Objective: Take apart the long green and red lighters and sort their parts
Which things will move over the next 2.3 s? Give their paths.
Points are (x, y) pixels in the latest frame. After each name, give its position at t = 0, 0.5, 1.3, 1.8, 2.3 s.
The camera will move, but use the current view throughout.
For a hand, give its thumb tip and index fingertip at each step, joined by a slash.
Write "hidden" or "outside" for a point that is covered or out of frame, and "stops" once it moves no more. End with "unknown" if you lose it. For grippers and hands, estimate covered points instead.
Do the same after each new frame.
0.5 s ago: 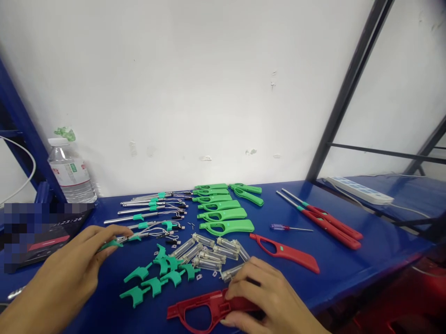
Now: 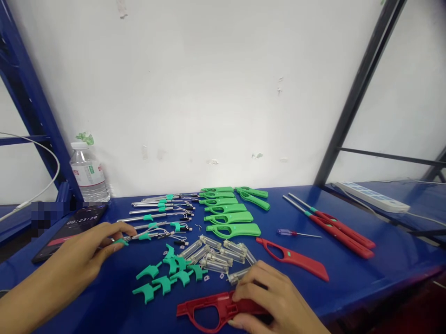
metal lighter tube with green collar and wires: (121, 242) (125, 250) (129, 248) (132, 246) (125, 250)

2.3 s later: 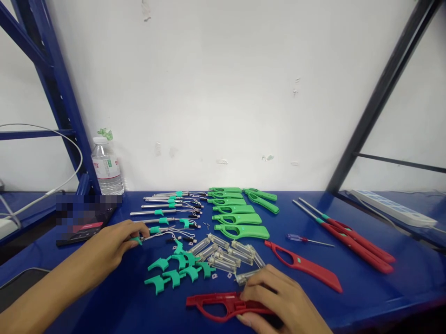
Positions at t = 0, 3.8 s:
left hand: (139, 237)/(145, 238) (151, 231)/(155, 233)

